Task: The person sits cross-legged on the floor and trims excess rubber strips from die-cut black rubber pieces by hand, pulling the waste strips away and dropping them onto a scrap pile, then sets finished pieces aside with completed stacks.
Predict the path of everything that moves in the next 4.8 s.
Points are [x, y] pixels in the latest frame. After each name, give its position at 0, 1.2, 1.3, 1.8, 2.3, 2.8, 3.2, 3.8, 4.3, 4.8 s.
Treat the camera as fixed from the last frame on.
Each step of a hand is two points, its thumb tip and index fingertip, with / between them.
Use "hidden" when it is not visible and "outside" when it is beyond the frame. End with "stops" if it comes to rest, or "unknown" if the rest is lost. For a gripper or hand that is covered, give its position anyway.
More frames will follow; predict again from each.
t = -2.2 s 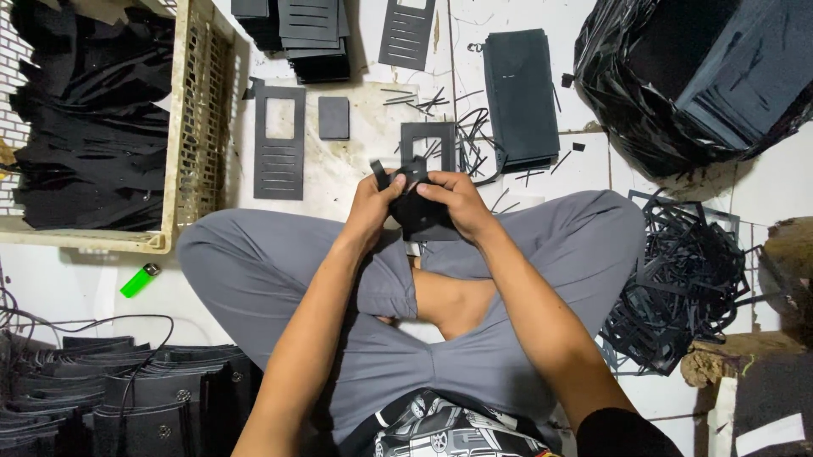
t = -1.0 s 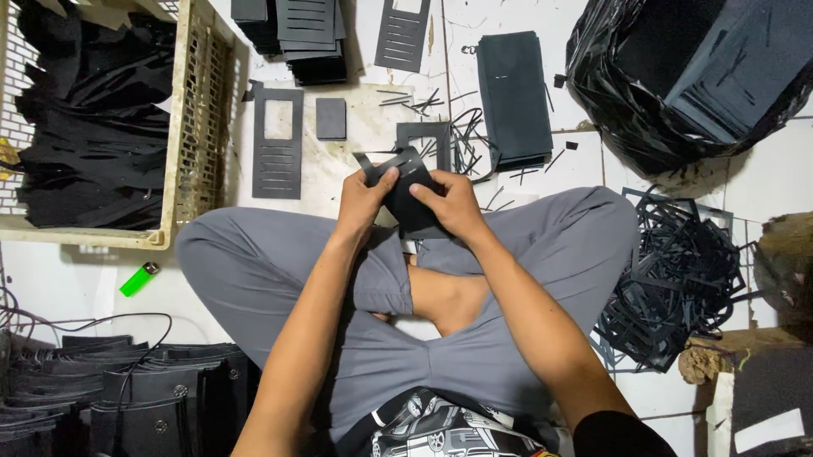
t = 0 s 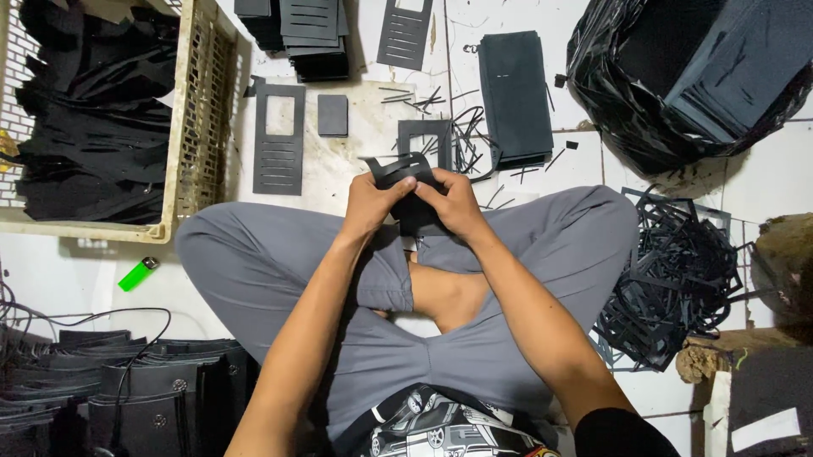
black slotted rubber panel with window: [406, 188] [416, 180] [414, 172] [411, 169] [419, 189] [421, 175] [424, 178] [416, 182] [409, 201] [423, 186]
left hand: [414, 180]/[405, 186] [413, 179]/[410, 182] [411, 176]/[409, 177] [409, 180]/[409, 185] [409, 176]/[410, 181] [401, 173]/[388, 165] [415, 179]/[413, 173] [417, 185]/[410, 188] [401, 177]/[406, 184] [417, 178]/[416, 175]
right hand: [414, 188]/[414, 188] [421, 173]/[424, 170] [420, 176]/[441, 141] [416, 178]/[420, 180] [459, 159]/[454, 159] [422, 181]/[423, 181] [423, 183]/[421, 183] [416, 187]/[417, 189] [407, 200]/[406, 197] [425, 179]/[420, 179]

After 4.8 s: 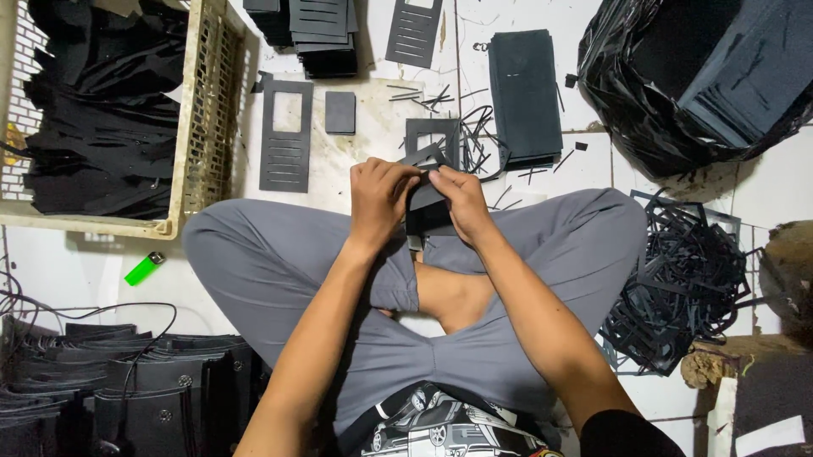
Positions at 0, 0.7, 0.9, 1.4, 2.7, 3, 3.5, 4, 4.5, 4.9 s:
left hand: [421, 176]/[420, 172] [413, 176]/[411, 178] [421, 179]/[422, 170] [414, 178]/[414, 179] [420, 176]/[417, 176] [422, 177]/[417, 171] [423, 180]/[421, 183] [393, 161]/[398, 166] [419, 178]/[416, 172] [412, 177]/[413, 180]
right hand: [429, 177]/[423, 176] [450, 161]/[445, 150] [430, 181]/[430, 170] [429, 179]/[433, 182] [426, 182]/[427, 184] [432, 175]/[430, 175] [430, 178]/[429, 177] [453, 161]/[447, 158] [430, 179]/[430, 170] [418, 183]/[420, 179]

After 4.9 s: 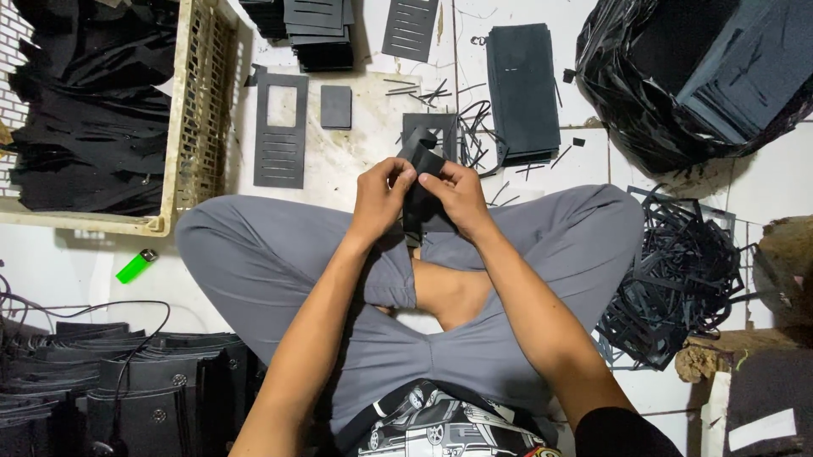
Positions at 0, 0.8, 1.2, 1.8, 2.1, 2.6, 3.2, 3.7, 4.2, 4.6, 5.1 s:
black slotted rubber panel with window: [423, 175] [422, 179] [423, 172] [427, 161] [440, 162] [402, 169] [384, 162] [285, 118] [285, 123] [283, 131] [283, 131]
left hand: [411, 172]/[412, 176] [408, 172]/[412, 177] [412, 172]/[413, 167] [420, 175]/[419, 178] [438, 197]/[429, 217] [376, 143]/[385, 127] [362, 159]/[354, 133] [245, 126]/[240, 114] [253, 138]/[252, 138] [258, 130]/[243, 131] [367, 173]/[363, 165]
right hand: [416, 178]/[418, 175] [418, 180]/[420, 178] [422, 173]/[426, 184] [444, 159]/[439, 161] [472, 143]/[464, 146] [430, 200]/[431, 202] [407, 178]/[412, 134] [303, 143]/[310, 104] [298, 146]/[301, 122] [323, 195]/[316, 181] [457, 194]/[457, 181]

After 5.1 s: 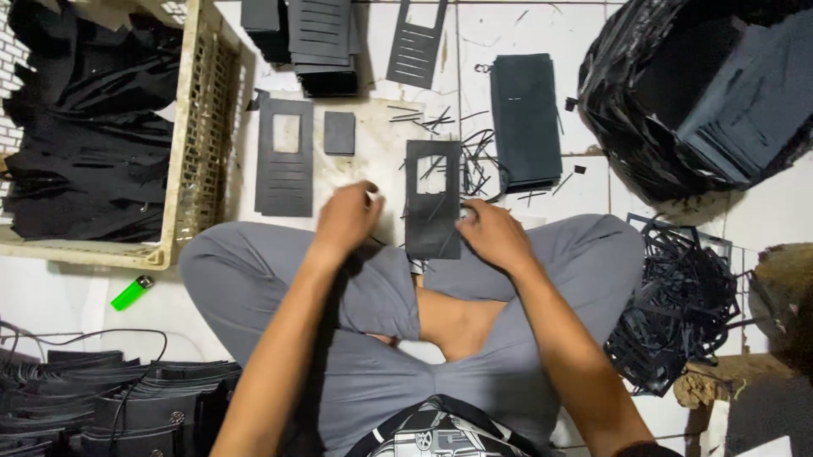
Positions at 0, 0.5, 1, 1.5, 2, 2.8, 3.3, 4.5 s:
black slotted rubber panel with window: [432, 199] [448, 212] [446, 219] [456, 214] [437, 229] [434, 237] [442, 239] [440, 239]
left hand: [377, 202]/[372, 193] [418, 213]/[409, 200] [415, 188]/[415, 183] [426, 203]/[425, 202] [441, 210]/[433, 203] [438, 218]/[435, 211] [447, 217]/[444, 209] [426, 193]/[427, 193]
right hand: [467, 223]/[465, 209] [445, 213]/[448, 204] [451, 218]/[441, 199] [513, 179]/[472, 174] [447, 207]/[454, 229] [447, 204]/[445, 199] [471, 189]/[465, 191] [447, 210]/[448, 207]

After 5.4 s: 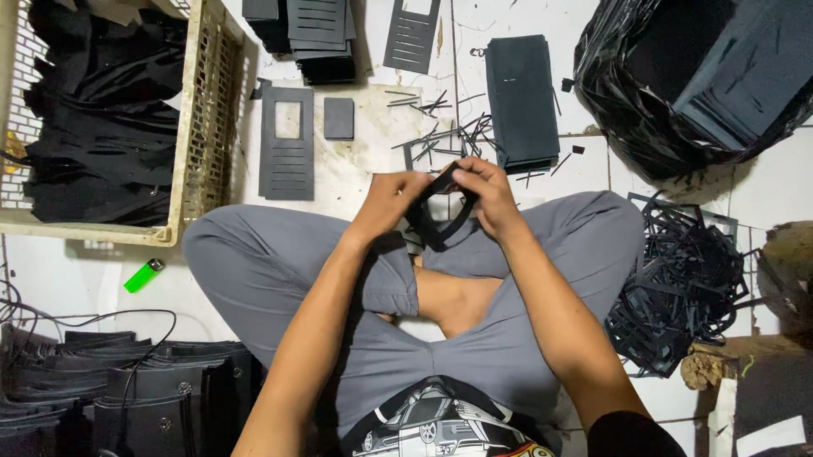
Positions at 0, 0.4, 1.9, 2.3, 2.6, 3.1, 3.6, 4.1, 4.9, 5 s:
black slotted rubber panel with window: [438, 206] [425, 177] [395, 156] [380, 148] [409, 163] [427, 182] [428, 177] [432, 189] stops
left hand: [425, 178]/[428, 189] [410, 166]/[409, 169] [412, 172]/[402, 162] [383, 144]/[381, 147] [414, 164]/[410, 163] [415, 166]/[421, 173] [408, 170]/[416, 182] [430, 181]/[424, 181] [420, 180]/[425, 187] [421, 180]/[424, 184]
right hand: [457, 173]/[456, 171] [458, 170]/[439, 148] [436, 197]/[441, 201] [441, 196]/[440, 198] [477, 151]/[450, 161] [439, 191]/[437, 166] [428, 182]/[452, 145] [429, 195]/[432, 192] [424, 197]/[423, 193] [423, 195]/[421, 190]

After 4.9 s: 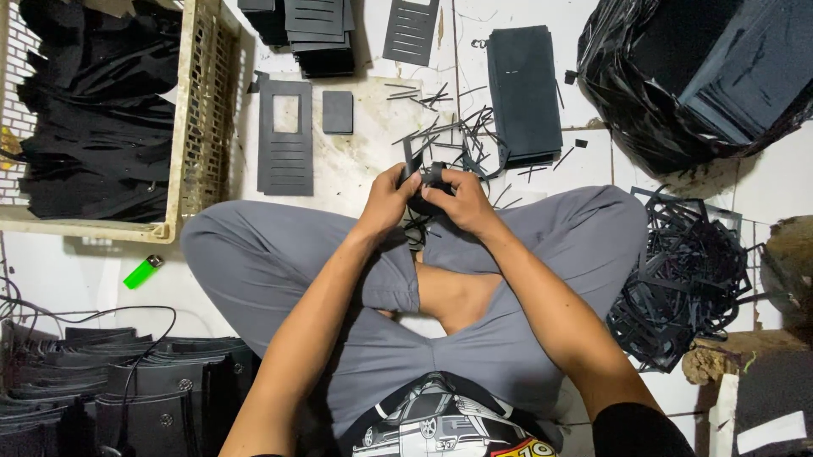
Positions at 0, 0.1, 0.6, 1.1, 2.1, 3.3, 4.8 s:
black slotted rubber panel with window: [426, 185] [426, 185] [425, 182] [430, 179] [435, 193] [436, 196] [452, 166]
left hand: [419, 176]/[423, 183] [419, 175]/[422, 180] [425, 178]/[424, 183] [385, 146]/[350, 130] [425, 174]/[420, 174] [423, 177]/[425, 178] [414, 178]/[411, 185]
right hand: [423, 193]/[421, 188] [421, 191]/[420, 186] [429, 195]/[426, 191] [436, 174]/[433, 164] [428, 185]/[430, 173] [428, 189]/[429, 186] [475, 148]/[470, 145]

